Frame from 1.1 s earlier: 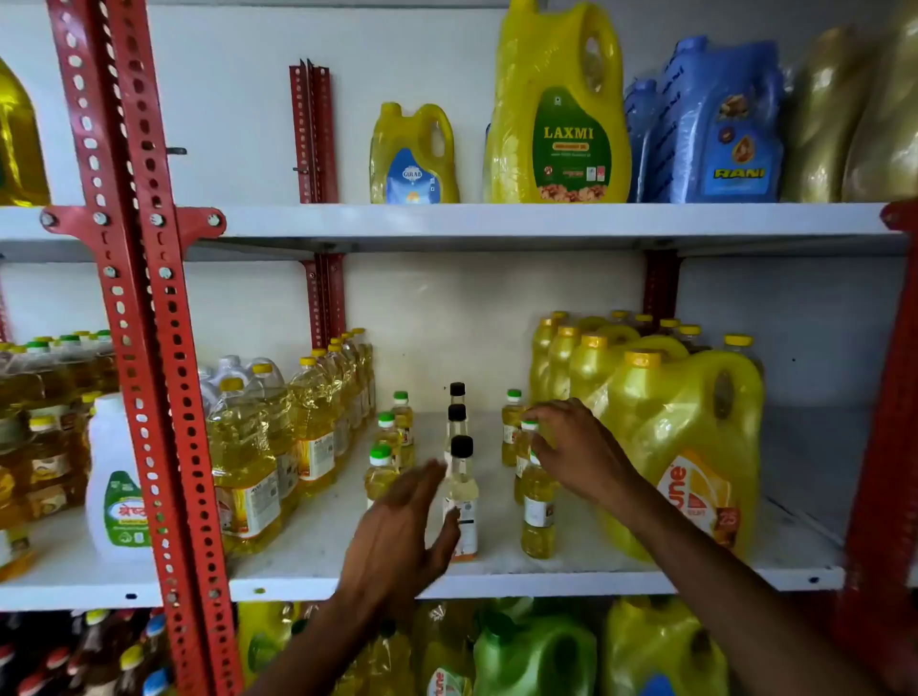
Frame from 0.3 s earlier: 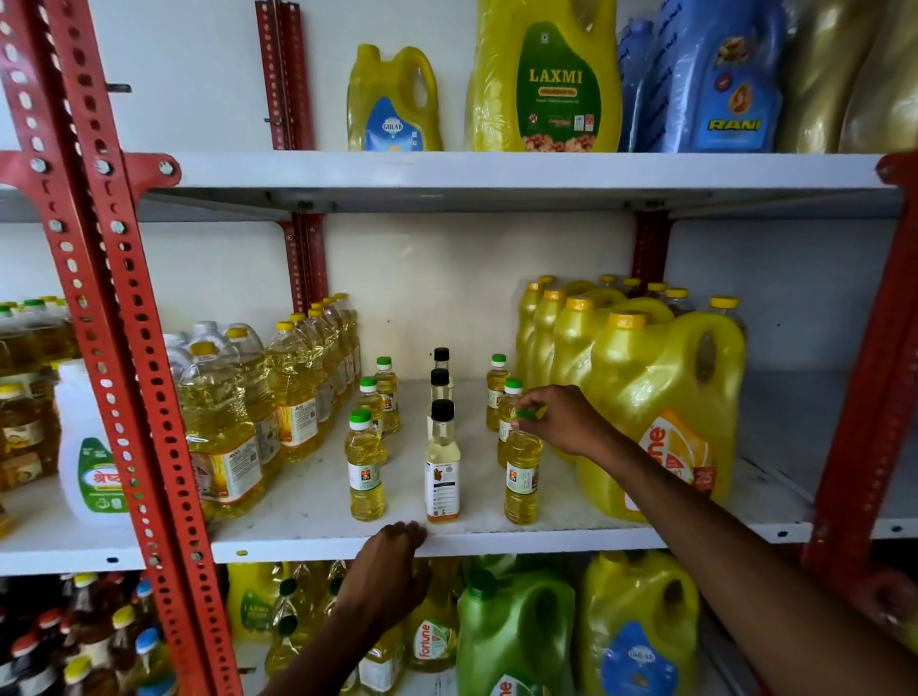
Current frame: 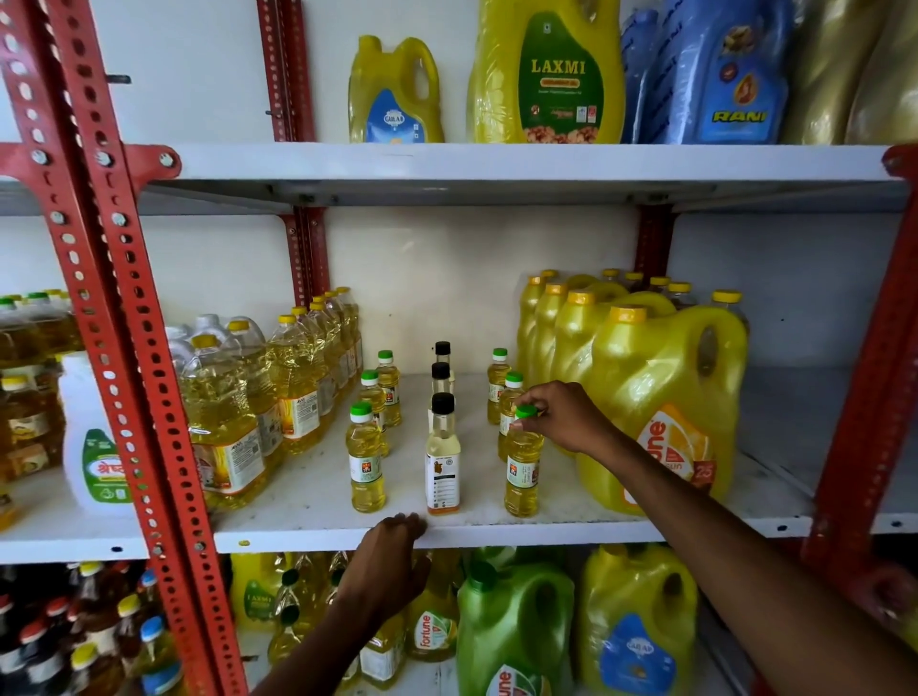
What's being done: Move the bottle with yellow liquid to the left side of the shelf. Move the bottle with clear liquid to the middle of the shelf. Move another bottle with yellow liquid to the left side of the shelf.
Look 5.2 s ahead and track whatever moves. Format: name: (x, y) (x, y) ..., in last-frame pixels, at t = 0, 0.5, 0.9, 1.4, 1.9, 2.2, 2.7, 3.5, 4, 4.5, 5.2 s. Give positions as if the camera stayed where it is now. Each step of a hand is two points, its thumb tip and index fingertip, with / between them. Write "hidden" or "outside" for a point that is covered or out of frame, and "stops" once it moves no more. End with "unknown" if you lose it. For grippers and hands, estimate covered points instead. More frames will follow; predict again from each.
small yellow oil bottle with green cap: (364, 464) (364, 464) (364, 464) (364, 464) (364, 464) (364, 464) (364, 464) (364, 464) (358, 464) (353, 466) (350, 476)
left hand: (427, 557)/(426, 512) (428, 556)/(427, 512) (428, 555)/(425, 508) (401, 561)/(401, 503) (403, 562)/(402, 501) (403, 563)/(400, 501) (403, 564)/(400, 501) (342, 537)/(332, 479) (320, 559)/(314, 497) stops
right hand: (515, 431)/(517, 404) (518, 431)/(521, 408) (516, 433)/(522, 406) (447, 409)/(428, 392) (412, 412)/(432, 394) (422, 421)/(426, 399) (423, 425)/(423, 404) (384, 405)/(383, 363) (347, 418)/(347, 405) (336, 428)/(340, 408) (333, 436)/(337, 415)

